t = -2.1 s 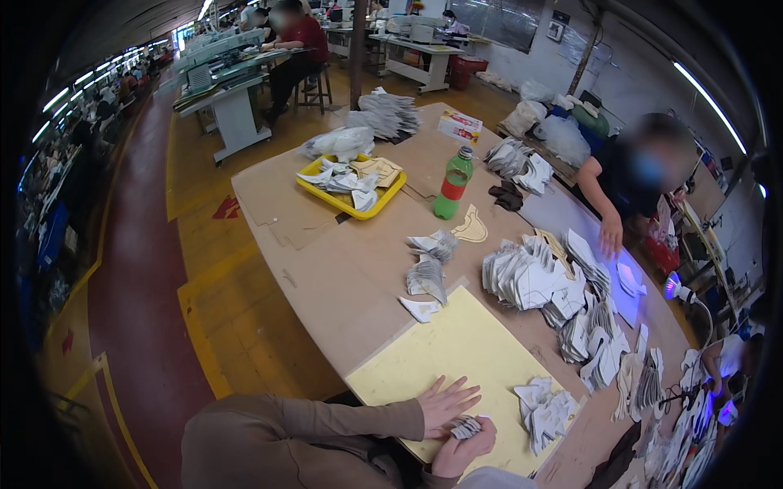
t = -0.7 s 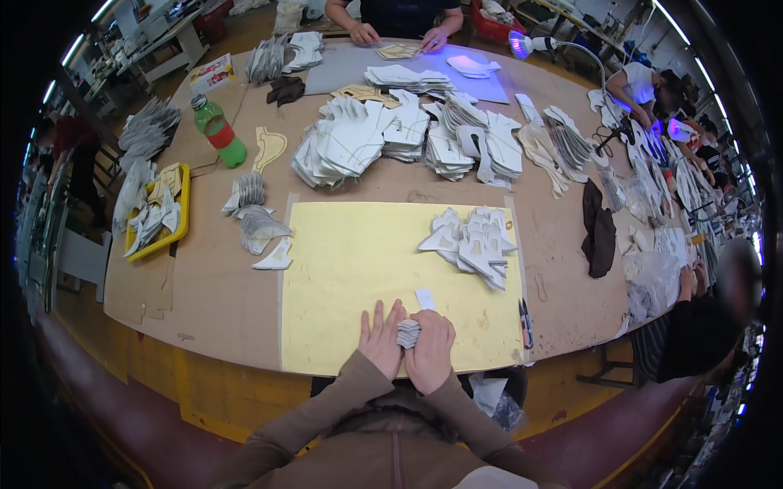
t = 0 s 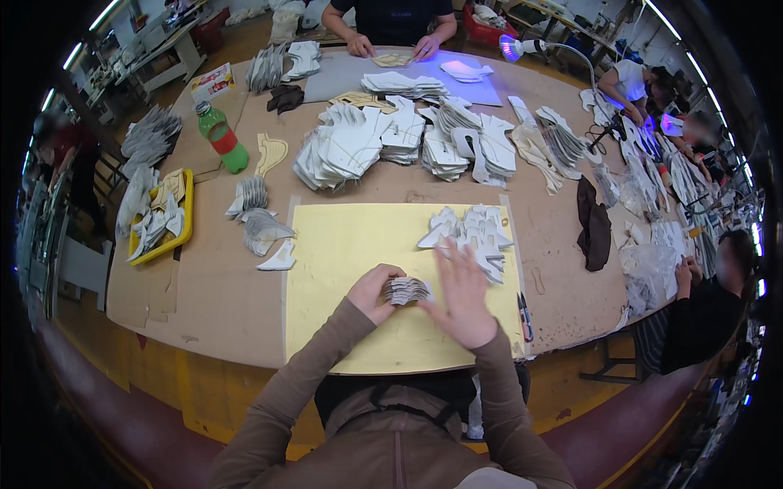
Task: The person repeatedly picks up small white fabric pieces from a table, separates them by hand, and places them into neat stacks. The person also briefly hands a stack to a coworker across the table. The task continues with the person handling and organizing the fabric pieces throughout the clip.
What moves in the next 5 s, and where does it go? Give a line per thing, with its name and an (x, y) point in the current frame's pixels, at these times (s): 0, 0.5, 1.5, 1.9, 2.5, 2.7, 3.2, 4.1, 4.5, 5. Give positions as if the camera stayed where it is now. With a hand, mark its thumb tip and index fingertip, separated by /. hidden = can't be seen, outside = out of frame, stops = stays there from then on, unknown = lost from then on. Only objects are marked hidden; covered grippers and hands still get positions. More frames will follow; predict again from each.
stack of white-grey fabric pieces: (406, 291) (407, 312) (395, 314) (398, 316) (408, 310) (391, 307) (410, 311) (403, 310) (404, 312) (394, 312)
small white paper label: (427, 296) (427, 296) (388, 293) (395, 300) (403, 296) (392, 311) (401, 302) (417, 288) (405, 304) (396, 316)
left hand: (398, 300)/(402, 277) (403, 320)/(403, 297) (405, 324)/(397, 269) (408, 318)/(400, 275) (413, 324)/(402, 274) (405, 325)/(390, 268) (407, 322)/(411, 289) (408, 324)/(402, 269) stops
right hand: (426, 299)/(444, 246) (459, 265)/(477, 239) (382, 334)/(402, 275) (409, 304)/(408, 278) (434, 284)/(428, 267) (404, 307)/(392, 283) (473, 263)/(470, 253) (420, 296)/(414, 271) (417, 310)/(415, 286) (412, 318)/(398, 300)

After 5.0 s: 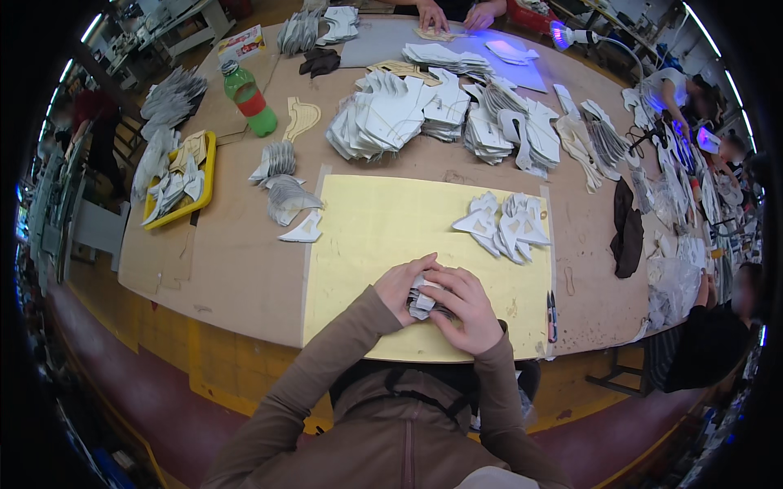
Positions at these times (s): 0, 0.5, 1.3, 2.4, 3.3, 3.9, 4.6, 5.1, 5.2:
bunch of white-grey fabric cutouts: (504, 225) (504, 225) (504, 225) (504, 225) (513, 216) (566, 217) (556, 214) (515, 244) (515, 244)
left hand: (435, 311)/(437, 256) (437, 304)/(427, 247) (430, 316)/(439, 271) (432, 324)/(443, 283) unknown
right hand: (441, 306)/(428, 287) (450, 288)/(445, 265) (440, 294)/(475, 246) (554, 222)/(554, 217) (503, 226)/(522, 199) (553, 217)/(563, 209) (543, 219)/(557, 206) (507, 253)/(525, 242) (506, 253)/(524, 241)

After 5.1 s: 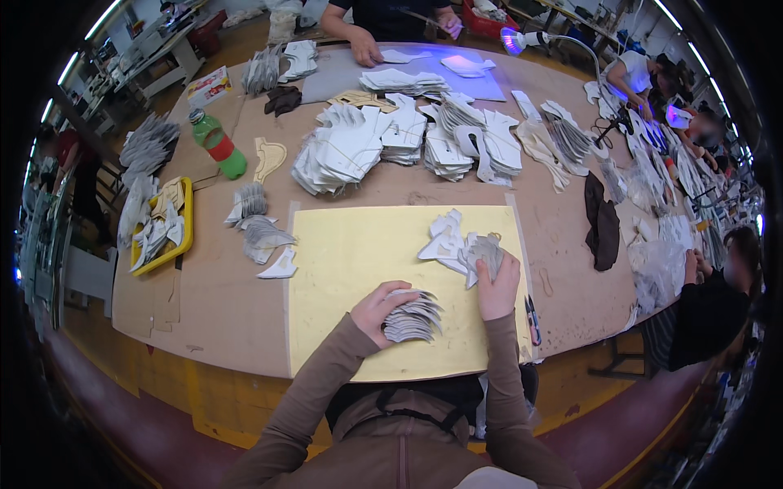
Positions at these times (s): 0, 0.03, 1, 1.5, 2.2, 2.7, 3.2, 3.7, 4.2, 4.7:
stack of white-grey fabric pieces: (411, 317) (411, 317) (412, 317) (412, 317) (412, 319) (374, 311) (370, 316) (379, 346) (407, 251) (395, 260)
bunch of white-grey fabric cutouts: (485, 256) (484, 256) (468, 261) (563, 250) (425, 250) (383, 275) (386, 276) (387, 306) stops
right hand: (481, 265)/(497, 252) (480, 266)/(496, 252) (467, 274)/(477, 250) (553, 246)/(573, 236) (417, 263)/(429, 233) (391, 290)/(396, 248) (381, 343)/(379, 309) (387, 353)/(380, 322) (416, 262)/(418, 228) (427, 260)/(429, 245)

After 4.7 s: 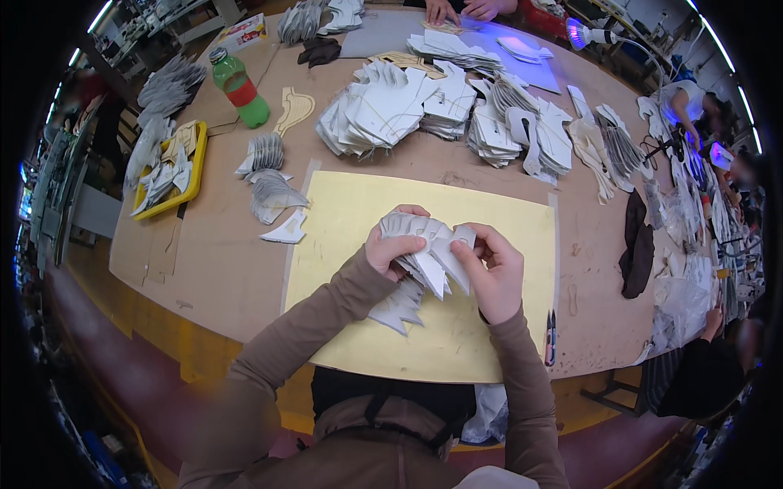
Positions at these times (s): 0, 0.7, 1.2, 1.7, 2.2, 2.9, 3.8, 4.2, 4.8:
stack of white-grey fabric pieces: (418, 244) (419, 229) (413, 224) (417, 219) (415, 217) (417, 223) (419, 226) (417, 225) (397, 207)
small batch of white fabric cutouts: hidden hidden hidden hidden hidden hidden (459, 241) (455, 252) (455, 264)
left hand: (418, 241)/(426, 213) (414, 250)/(416, 190) (416, 242)/(405, 187) (418, 241)/(404, 186) (420, 242)/(400, 186) (422, 245)/(411, 195) (426, 249)/(416, 198) (427, 249)/(416, 199) (409, 227)/(395, 183)
right hand: (455, 250)/(460, 234) (452, 251)/(464, 229) (460, 244)/(463, 220) (469, 236)/(470, 215) (476, 236)/(478, 221) (476, 238)/(476, 226) (471, 239)/(472, 227) (473, 240)/(472, 224) (465, 257)/(460, 248)

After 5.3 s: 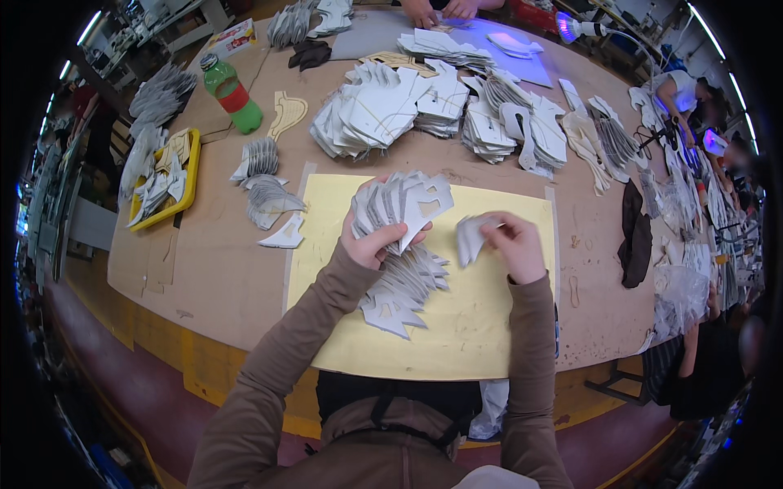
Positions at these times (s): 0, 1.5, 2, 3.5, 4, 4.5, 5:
stack of white-grey fabric pieces: (396, 208) (422, 224) (423, 226) (408, 218) (418, 237) stops
small batch of white fabric cutouts: (472, 237) hidden hidden (537, 238) stops
small batch of white fabric cutouts: hidden (464, 224) (464, 223) (474, 219) (468, 206) stops
left hand: (400, 229)/(389, 179) (424, 245)/(414, 201) (425, 249)/(416, 203) (418, 237)/(414, 203) (423, 250)/(426, 215) (419, 247)/(421, 211) (425, 256)/(430, 209)
right hand: (483, 233)/(481, 222) (488, 229)/(493, 232) (485, 229)/(495, 235) (496, 212)/(497, 201) (472, 240)/(470, 219) (481, 238)/(483, 211) (541, 231)/(542, 214)

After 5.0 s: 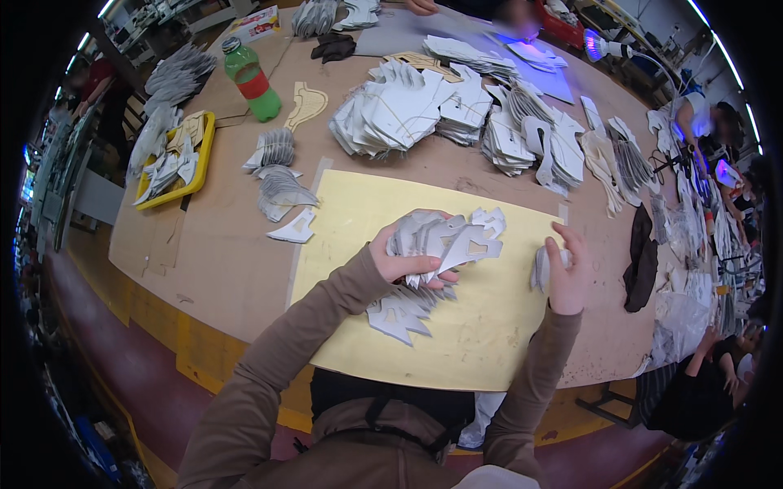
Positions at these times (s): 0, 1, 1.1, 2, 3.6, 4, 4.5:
stack of white-grey fabric pieces: (434, 243) (419, 236) (419, 236) (418, 220) (423, 232) (427, 233) (442, 248)
left hand: (438, 264)/(445, 217) (435, 252)/(439, 217) (438, 251)/(438, 216) (426, 234)/(427, 219) (428, 250)/(436, 214) (435, 249)/(440, 210) (438, 265)/(443, 223)
right hand: (553, 249)/(555, 232) (503, 251)/(505, 234) (500, 251)/(500, 234) (497, 245)/(503, 236) (546, 244)/(552, 227) (573, 253)/(576, 244) (478, 257)/(481, 237)

